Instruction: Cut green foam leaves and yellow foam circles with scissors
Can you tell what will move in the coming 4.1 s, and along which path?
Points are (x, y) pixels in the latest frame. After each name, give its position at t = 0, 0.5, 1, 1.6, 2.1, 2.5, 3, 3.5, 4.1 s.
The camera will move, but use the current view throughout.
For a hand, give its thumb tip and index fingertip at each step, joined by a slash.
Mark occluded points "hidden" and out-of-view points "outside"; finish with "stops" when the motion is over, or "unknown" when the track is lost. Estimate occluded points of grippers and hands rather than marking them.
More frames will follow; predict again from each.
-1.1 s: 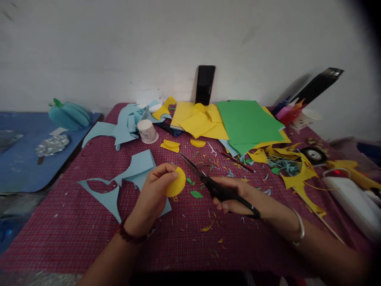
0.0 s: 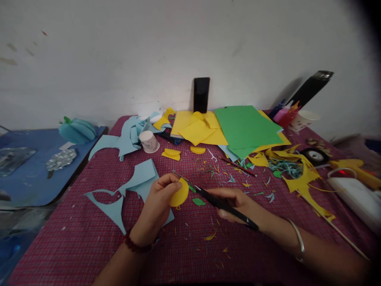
black-handled scissors: (214, 201) (214, 198) (218, 178) (224, 175) stops
yellow foam semicircle: (180, 193) (180, 193) (191, 191) (198, 190) (209, 177) (209, 177) (207, 177) (212, 179) (206, 184)
yellow foam semicircle: (173, 152) (173, 152) (173, 152) (173, 152) (173, 152) (173, 153) (173, 152) (192, 173) (206, 191)
left hand: (182, 185)/(179, 188) (184, 185)/(180, 187) (190, 186)/(191, 191) (196, 190)/(198, 195) (173, 150)/(175, 149) (172, 155)/(174, 152) (178, 151)/(174, 150) (195, 173)/(191, 177) (206, 186)/(207, 190)
right hand: (217, 217)/(202, 193) (217, 212)/(203, 191) (235, 184)/(220, 175) (197, 198)/(200, 195) (210, 177)/(215, 180) (210, 178)/(217, 181) (209, 178)/(213, 180) (212, 180)/(215, 180) (208, 186)/(212, 187)

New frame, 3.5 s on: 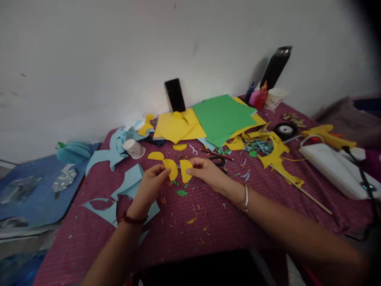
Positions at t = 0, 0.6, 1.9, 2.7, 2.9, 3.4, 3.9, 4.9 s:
yellow foam semicircle: (186, 171) (182, 176) (182, 174) (182, 175) (183, 178) (186, 186) (179, 184) (172, 176)
yellow foam semicircle: (171, 169) (184, 182) (185, 187) (185, 188) (186, 189) hidden hidden hidden
left hand: (171, 169)/(170, 173) (182, 178)/(184, 182) (182, 179)/(183, 187) (181, 182)/(182, 191) (180, 181)/(182, 191) (179, 179)/(179, 190) (174, 175)/(173, 186) (163, 173)/(167, 183)
right hand: (186, 172)/(189, 171) (185, 178)/(187, 178) (184, 178)/(190, 181) (184, 179)/(187, 176) (182, 178)/(182, 176) (181, 179)/(186, 182) (177, 187)/(175, 175) (176, 180)/(175, 193)

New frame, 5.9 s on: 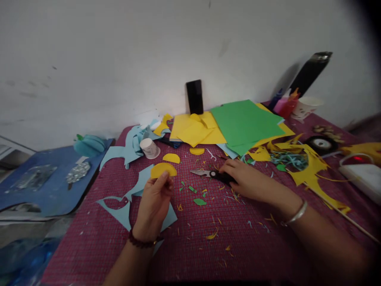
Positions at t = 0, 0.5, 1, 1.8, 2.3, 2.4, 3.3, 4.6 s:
black-handled scissors: (218, 175) (219, 176) (221, 177) (219, 180) (220, 182) (220, 182) (212, 187) (209, 191)
yellow foam semicircle: (163, 170) (153, 167) (179, 144) (182, 147) (184, 147) (184, 148) (172, 157) (167, 168)
left hand: (169, 172)/(166, 175) (160, 166)/(157, 164) (186, 144)/(182, 141) (190, 147)/(186, 145) (193, 147)/(190, 148) (193, 147)/(190, 148) (180, 156)/(174, 156) (173, 168)/(167, 165)
right hand: (233, 179)/(220, 176) (234, 184)/(216, 169) (234, 204)/(210, 164) (220, 203)/(208, 167) (216, 200)/(211, 168) (215, 200)/(211, 168) (213, 204)/(203, 176) (216, 211)/(202, 182)

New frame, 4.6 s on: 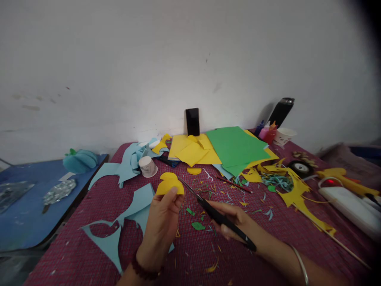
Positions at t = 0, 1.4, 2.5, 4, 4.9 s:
black-handled scissors: (212, 211) (216, 216) (226, 204) (213, 207) (213, 207)
yellow foam semicircle: (170, 187) (173, 190) (196, 204) (209, 219) (212, 219)
left hand: (176, 187)/(170, 184) (179, 189)/(173, 185) (196, 213)/(191, 214) (202, 226)/(202, 230) (210, 215)/(210, 217)
right hand: (219, 233)/(204, 202) (217, 234)/(205, 205) (230, 222)/(216, 194) (215, 222)/(214, 214) (210, 219)/(216, 220)

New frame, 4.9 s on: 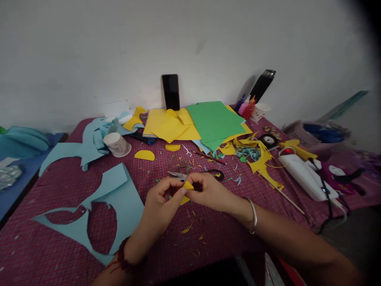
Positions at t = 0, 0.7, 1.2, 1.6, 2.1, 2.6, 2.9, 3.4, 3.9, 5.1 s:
black-handled scissors: (199, 176) (199, 176) (199, 179) (197, 184) (197, 185) (199, 184) (198, 186) (195, 178) (195, 174) (198, 172)
yellow foam semicircle: (186, 192) (180, 196) (163, 192) (162, 187) (162, 187) (162, 187) (163, 188) (170, 195) (176, 200) (158, 184)
left hand: (184, 189)/(185, 190) (183, 184)/(179, 188) (163, 178)/(161, 182) (158, 180)/(158, 186) (158, 180)/(158, 184) (159, 180)/(158, 183) (161, 180)/(161, 183) (169, 185)/(166, 191) (173, 189)/(174, 195) (155, 175)/(155, 178)
right hand: (185, 192)/(190, 193) (194, 189)/(194, 186) (213, 186)/(201, 174) (210, 206)/(190, 172) (205, 196)/(189, 173) (209, 195)/(191, 176) (206, 203)/(189, 179) (204, 185)/(192, 172) (189, 196)/(174, 189) (199, 180)/(190, 165)

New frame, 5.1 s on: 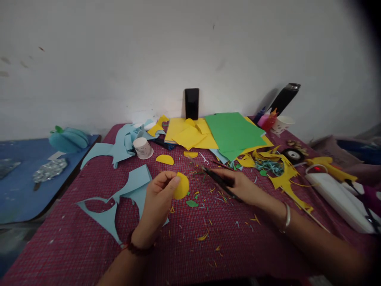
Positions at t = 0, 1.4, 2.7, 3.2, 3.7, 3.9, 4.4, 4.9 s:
black-handled scissors: (217, 180) (213, 195) (216, 198) stops
yellow foam semicircle: (181, 186) (185, 196) (185, 198) stops
left hand: (179, 178)/(179, 180) (191, 183)/(185, 188) (192, 188)/(187, 190) (194, 191)/(189, 189) (189, 189)/(185, 190) (186, 192)/(185, 190) stops
right hand: (218, 188)/(209, 172) (219, 217)/(202, 190) (218, 216)/(202, 191) (220, 219)/(203, 191) (223, 218)/(206, 187) (222, 214)/(208, 186) (225, 208)/(209, 188) (227, 208)/(209, 189)

